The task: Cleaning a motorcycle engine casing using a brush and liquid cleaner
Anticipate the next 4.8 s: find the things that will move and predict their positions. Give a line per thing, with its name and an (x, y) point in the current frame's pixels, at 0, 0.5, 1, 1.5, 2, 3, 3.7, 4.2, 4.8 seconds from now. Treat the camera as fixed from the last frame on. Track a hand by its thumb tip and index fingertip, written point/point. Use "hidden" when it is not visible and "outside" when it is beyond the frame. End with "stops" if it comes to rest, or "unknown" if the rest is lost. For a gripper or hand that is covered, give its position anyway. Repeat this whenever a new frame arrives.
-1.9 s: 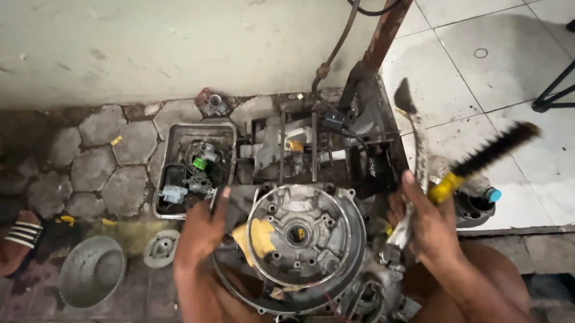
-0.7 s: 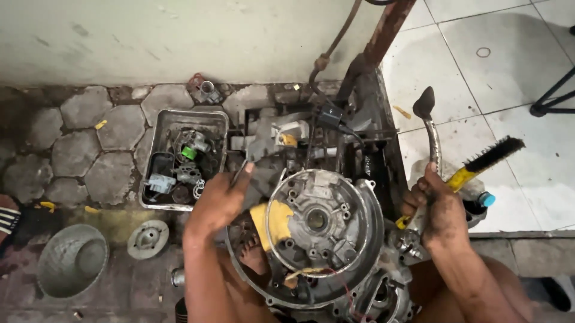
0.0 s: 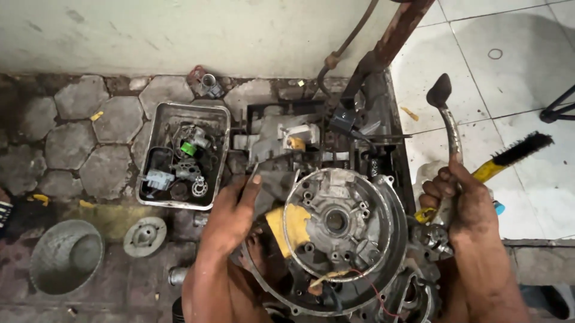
metal engine casing with kick-start lever: (336, 231) (343, 222) (343, 218) (342, 219) (340, 218) (337, 216) (320, 223) (325, 227) (327, 221)
yellow brush with black bristles: (491, 169) (500, 158) (484, 145) (458, 133) (369, 200) (340, 184) (314, 201) (320, 204) (334, 205)
left hand: (259, 173)/(258, 172) (268, 173)/(270, 192) (280, 180)/(266, 182) (281, 186)/(272, 188) (284, 183)/(264, 165) (291, 224)/(270, 173) (278, 245)/(271, 195) (277, 219)/(269, 206) (288, 214)/(269, 192)
right hand: (449, 154)/(456, 178) (455, 141)/(451, 161) (441, 138)/(422, 163) (449, 159)/(453, 155) (372, 210)/(388, 199) (337, 203)/(352, 169) (314, 212)/(323, 179) (315, 220)/(331, 183) (327, 218)/(342, 185)

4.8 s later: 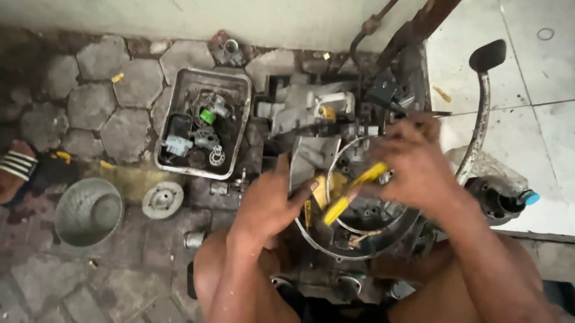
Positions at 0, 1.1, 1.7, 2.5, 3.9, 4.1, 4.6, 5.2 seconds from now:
metal engine casing with kick-start lever: (356, 196) (367, 193) stops
yellow brush with black bristles: (364, 179) (414, 147) (401, 144) (408, 138) (414, 129) (383, 151) (406, 134) (403, 147)
left hand: (316, 184)/(296, 162) (323, 193)/(284, 141) (316, 206)/(283, 150) (317, 208)/(282, 151) (317, 209)/(281, 163) (314, 206)/(282, 151) (313, 208)/(279, 151) (308, 211)/(285, 168)
right hand: (356, 192)/(373, 160) (406, 151)/(432, 154) (398, 143)/(424, 139) (403, 143)/(420, 131) (408, 140)/(435, 121) (385, 147)/(408, 139) (397, 135)/(438, 108) (400, 149)/(427, 142)

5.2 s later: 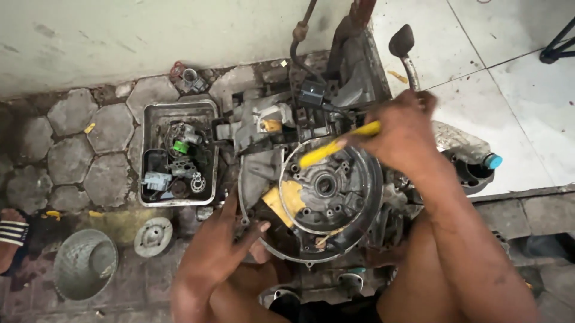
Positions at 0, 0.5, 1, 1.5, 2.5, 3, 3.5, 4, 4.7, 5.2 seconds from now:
metal engine casing with kick-start lever: (321, 194) (320, 194) (321, 195) (321, 194) (314, 196) (310, 196) (315, 197) (314, 204) (317, 195) (314, 202)
yellow brush with black bristles: (346, 142) (338, 143) (390, 115) (395, 139) (332, 170) (314, 169) (297, 167) (294, 200) (296, 168) (291, 201)
left hand: (266, 223)/(241, 185) (266, 223)/(244, 195) (265, 223)/(244, 196) (268, 216)/(242, 185) (270, 214)/(238, 175) (257, 234)/(241, 192) (266, 230)/(252, 204) (275, 247)/(250, 197) (280, 240)/(245, 192) (281, 236)/(241, 190)
right hand: (342, 145)/(367, 132) (330, 148)/(357, 128) (380, 119)/(410, 99) (395, 111)/(411, 113) (323, 138)/(336, 132) unknown

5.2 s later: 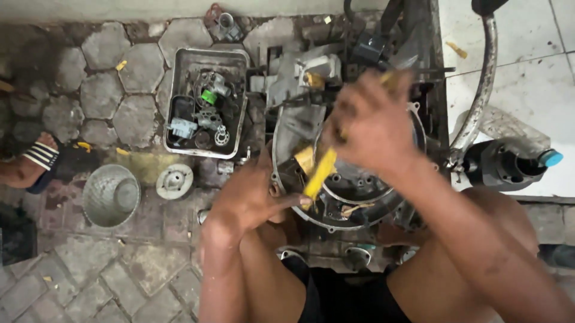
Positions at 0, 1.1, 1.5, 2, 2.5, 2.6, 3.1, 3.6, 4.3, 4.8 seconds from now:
metal engine casing with kick-start lever: (349, 169) (357, 161) (360, 163) (359, 164) (357, 165) (357, 170) stops
yellow brush with black bristles: (327, 163) (354, 123) (377, 116) (365, 141) (373, 135) (368, 142) (345, 153) (378, 133) (325, 156) (284, 167)
clear plastic bottle with blue cap: (503, 131) (503, 131) (503, 131) (503, 131) (503, 131) (503, 131) (503, 131) (503, 131) (571, 110) (536, 25)
left hand: (314, 196)/(275, 144) (313, 202)/(272, 144) (314, 202)/(278, 159) (310, 191)/(285, 170) (307, 184)/(274, 139) (317, 190)/(277, 117) (363, 161)/(364, 141) (390, 145)/(385, 130) (336, 158)/(338, 149) (287, 162)/(297, 153)
right hand: (332, 115)/(351, 112) (365, 80)/(378, 94) (388, 84)/(399, 84) (382, 98)/(394, 107) (388, 97)/(401, 112) (381, 102)/(396, 131) (397, 136)/(395, 144) (545, 155)/outside outside outside

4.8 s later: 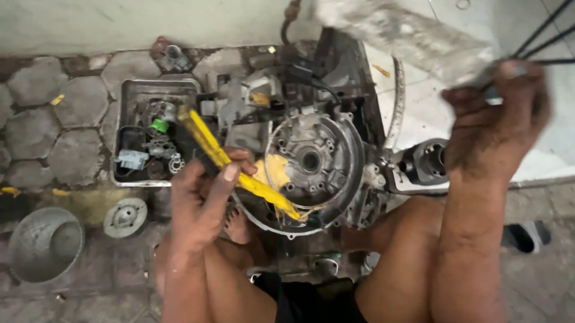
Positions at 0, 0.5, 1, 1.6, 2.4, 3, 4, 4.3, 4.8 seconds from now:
yellow brush with black bristles: (234, 172) (236, 166) (247, 161) (249, 159) (250, 161) (273, 199) (275, 149) (273, 136) (260, 138)
clear plastic bottle with blue cap: (413, 40) (310, 49) (305, 64) (349, 70) (304, 81) (205, 114) (367, 87) (413, 79) (453, 75)
left hand: (236, 167)/(245, 158) (240, 162)/(248, 153) (254, 160)/(261, 155) (258, 160)/(265, 151) (258, 156)/(264, 151) (265, 169)/(264, 147) (292, 154)/(292, 141) (292, 147)/(283, 151) (280, 146)/(273, 147)
right hand: (495, 68)/(498, 74) (340, 100)/(342, 101) (317, 145)/(310, 98) (300, 152)/(306, 109) (292, 176)/(285, 125) (276, 204)/(286, 114) (299, 168)/(305, 160) (350, 134)/(378, 87) (416, 94)/(443, 99)

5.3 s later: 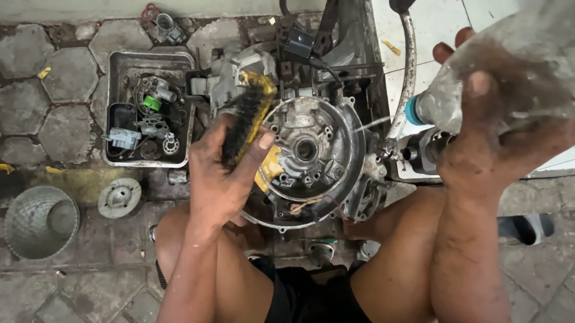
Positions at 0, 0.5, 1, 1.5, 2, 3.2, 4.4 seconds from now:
yellow brush with black bristles: (247, 128) (244, 128) (250, 127) (244, 129) (220, 146) (244, 138) (249, 139)
clear plastic bottle with blue cap: (508, 72) (483, 77) (477, 98) (477, 45) (460, 71) (558, 103) (419, 74)
left hand: (268, 139)/(262, 143) (267, 138)/(262, 139) (271, 138)/(266, 137) (264, 140)/(257, 145) (242, 150)/(241, 147) (263, 143)/(260, 138) (233, 125)/(266, 124)
right hand: (475, 70)/(523, 55) (512, 98)/(467, 77) (473, 117)/(452, 101) (443, 47)/(465, 41) (460, 99)/(491, 85) (527, 138)/(517, 133) (409, 110)/(413, 100)

